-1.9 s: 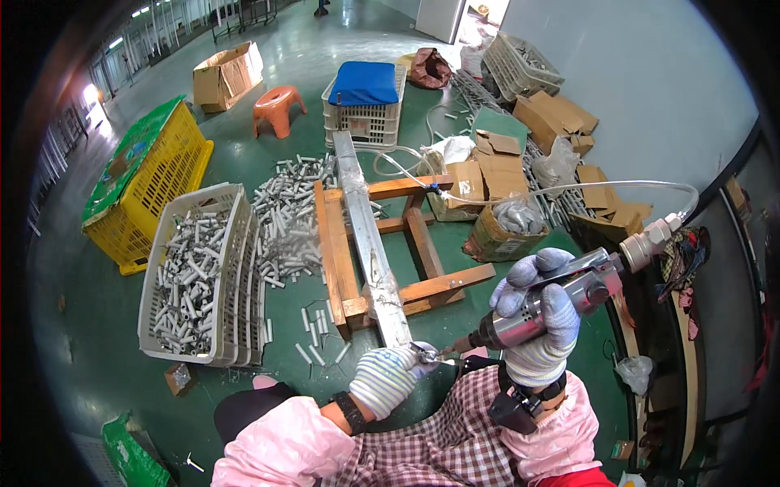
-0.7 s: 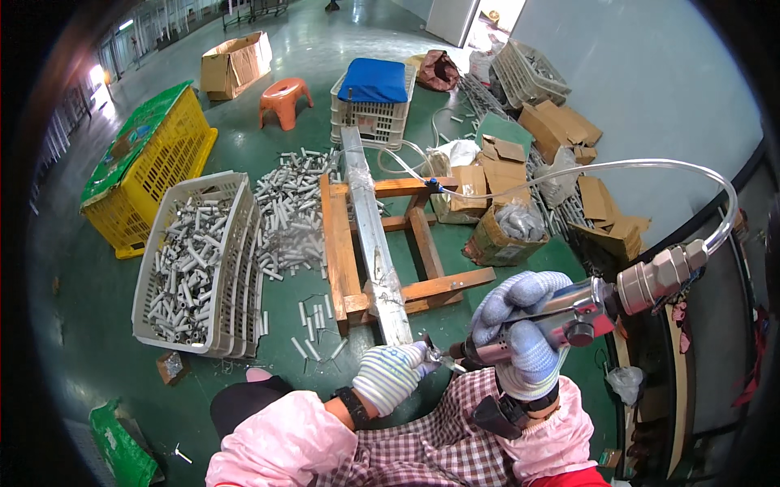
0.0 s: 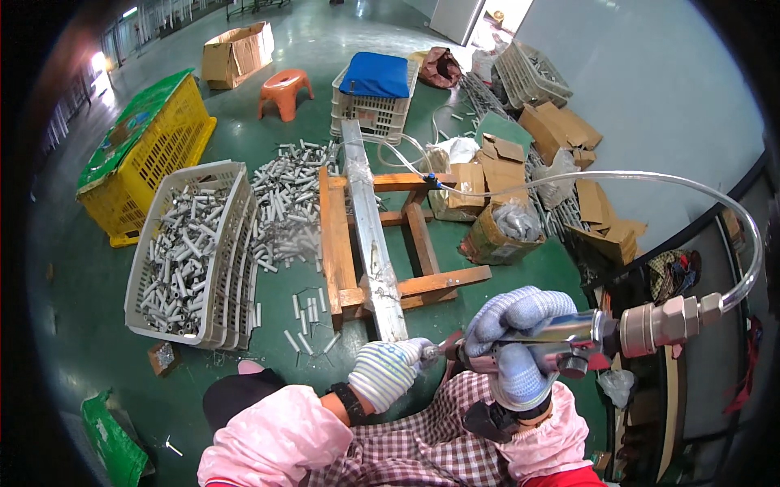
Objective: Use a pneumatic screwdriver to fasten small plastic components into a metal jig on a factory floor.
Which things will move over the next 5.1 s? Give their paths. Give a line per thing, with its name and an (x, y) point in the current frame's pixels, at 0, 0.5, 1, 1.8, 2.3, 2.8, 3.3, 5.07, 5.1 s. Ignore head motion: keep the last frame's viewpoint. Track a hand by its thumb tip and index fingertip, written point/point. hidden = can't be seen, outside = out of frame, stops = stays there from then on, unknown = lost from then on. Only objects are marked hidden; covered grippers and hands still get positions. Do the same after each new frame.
pneumatic screwdriver with air hose: (551, 343) (548, 345) (542, 341) (531, 344) (539, 331) (532, 346) (568, 298) (587, 304) (586, 304)
left hand: (423, 359)/(422, 351) (422, 357)/(419, 350) (419, 361)/(418, 349) (428, 362)/(429, 352) (430, 359)/(430, 348) (431, 363)/(431, 350) (443, 366)/(445, 331) (450, 359)/(433, 352) (450, 358)/(432, 350)
right hand: (493, 357)/(522, 314) (502, 361)/(528, 308) (488, 356)/(516, 306) (463, 357)/(487, 324) (496, 348)/(516, 298) (465, 361)/(491, 321) (588, 286)/(579, 252) (616, 294)/(608, 253) (615, 294)/(608, 253)

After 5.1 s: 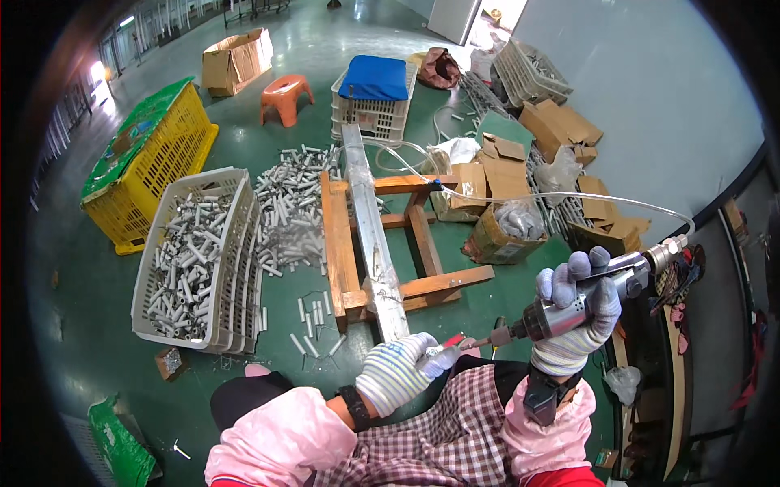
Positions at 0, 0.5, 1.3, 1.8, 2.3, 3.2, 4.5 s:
pneumatic screwdriver with air hose: (583, 302) (560, 314) (536, 323) (526, 333) (535, 327) (584, 304) (578, 293)
left hand: (450, 358)/(433, 350) (439, 359)/(436, 343) (436, 359)/(433, 347) (427, 361)/(430, 351) (434, 360)/(432, 348) (451, 354)/(432, 354) (449, 359)/(455, 337)
right hand: (611, 291)/(603, 250) (561, 317)/(560, 267) (494, 336)/(516, 285) (458, 346)/(477, 308) (491, 339)/(511, 285) (609, 293)/(606, 256) (603, 272)/(592, 248)

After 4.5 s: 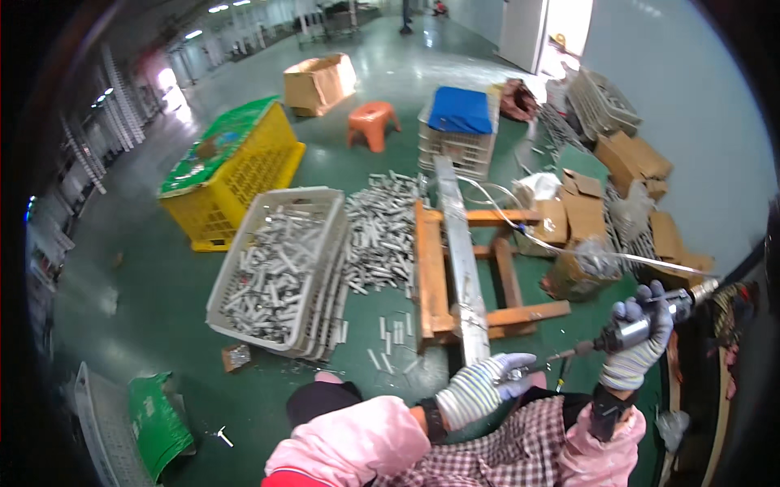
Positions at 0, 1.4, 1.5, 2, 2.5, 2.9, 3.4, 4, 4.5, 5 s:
pneumatic screwdriver with air hose: (642, 325) (623, 331) (615, 326) (604, 332) (603, 331) (599, 335) (597, 323) (607, 327) (601, 326) (609, 326)
small gray tube with metal prongs: (411, 365) (411, 365) (411, 365) (411, 365) hidden hidden hidden hidden (489, 366) (504, 376)
left hand: (525, 381)/(532, 362) (387, 339)/(389, 341) (371, 357)/(368, 361) (393, 371)/(395, 365) (421, 365)/(413, 366) (424, 366)/(421, 363) (426, 373)/(419, 374) (395, 380)/(409, 378) (499, 379)/(501, 368) (510, 380)/(515, 369)
right hand: (665, 305)/(656, 283) (652, 303)/(642, 294) (644, 294)/(633, 287) (630, 291)/(616, 284) (628, 288)/(612, 278) (625, 303)/(612, 300) (616, 299)/(606, 295) (626, 306)/(616, 304) (622, 297)/(611, 296) (629, 298)/(619, 293)

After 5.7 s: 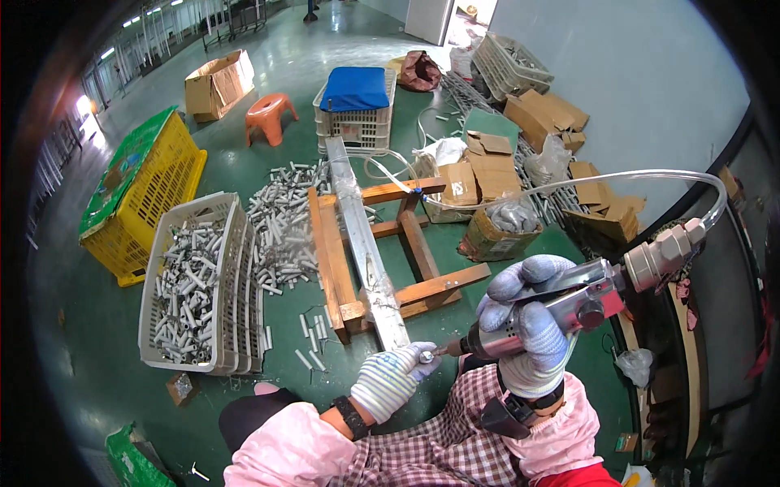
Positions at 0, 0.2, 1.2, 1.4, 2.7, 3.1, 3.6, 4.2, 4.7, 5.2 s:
pneumatic screwdriver with air hose: (556, 307) (547, 306) (504, 326) (507, 318) (486, 333) (478, 345) (487, 332) (551, 286) (555, 283) (546, 282)
small gray tube with metal prongs: (425, 357) (426, 357) (423, 355) (425, 355) (430, 357) (428, 360) (429, 359) (431, 353) (430, 353) (341, 315)
left hand: (434, 363)/(429, 347) (435, 364)/(429, 350) (425, 366)/(422, 354) (425, 364)/(422, 354) (426, 367)/(427, 353) (431, 366)/(428, 357) (434, 365)/(428, 358) (435, 363)/(437, 345) (439, 359)/(436, 344) (335, 292)/(350, 300)
right hand: (534, 316)/(538, 262) (519, 314)/(526, 263) (436, 345)/(446, 307) (453, 339)/(464, 282) (430, 355)/(423, 314) (419, 370)/(418, 337) (431, 361)/(441, 308) (555, 272)/(551, 238) (579, 256)/(565, 235) (569, 255)/(554, 238)

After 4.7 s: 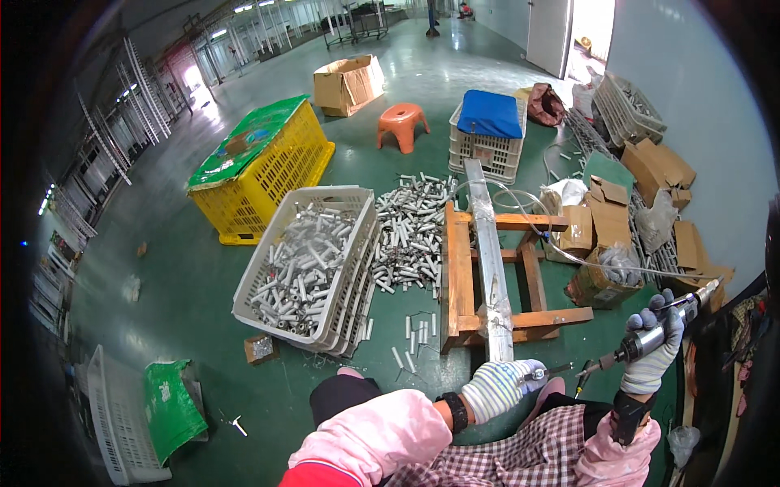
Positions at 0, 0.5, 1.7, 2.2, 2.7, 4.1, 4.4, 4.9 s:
pneumatic screwdriver with air hose: (652, 332) (645, 331) (631, 334) (621, 337) (620, 337) (674, 333) (656, 333) (645, 335)
small gray tube with metal prongs: (535, 375) (465, 324) hidden hidden hidden hidden hidden hidden
small gray tube with metal prongs: (397, 358) (397, 358) (397, 358) hidden hidden (532, 376) stops
left hand: (542, 382)/(541, 369) (467, 302)/(476, 313) (392, 371)/(394, 361) (406, 360)/(406, 360) (383, 348)/(383, 349) (532, 386)/(532, 373) stops
right hand: (675, 312)/(668, 291) (668, 310)/(659, 292) (655, 304)/(641, 289) (644, 303)/(630, 288) (642, 304)/(628, 290) (696, 311)/(690, 282) (631, 331)/(649, 292) (625, 332)/(639, 295)

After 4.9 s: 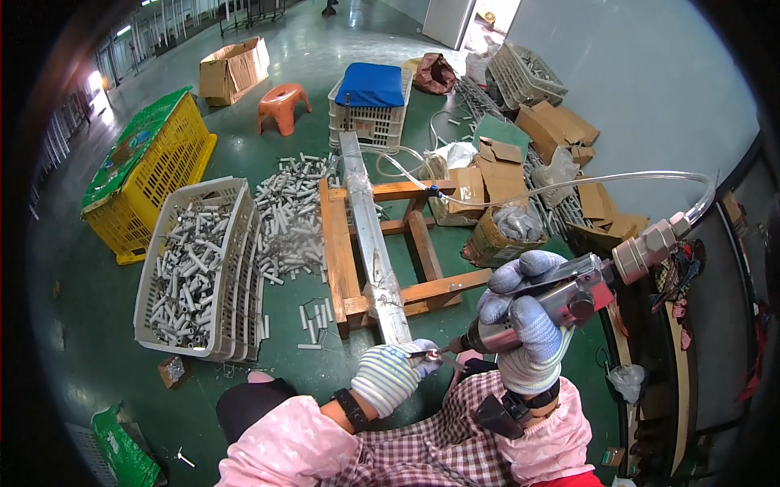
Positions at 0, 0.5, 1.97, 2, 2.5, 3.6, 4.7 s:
pneumatic screwdriver with air hose: (546, 304) (526, 319) (515, 326) (515, 324) (503, 317) (503, 325) (576, 304)
right hand: (517, 305)/(532, 257) (467, 332)/(491, 283) (455, 349)/(473, 286) (454, 347)/(472, 285) (449, 333)/(462, 294) (453, 352)/(464, 302) (565, 309)/(566, 252)

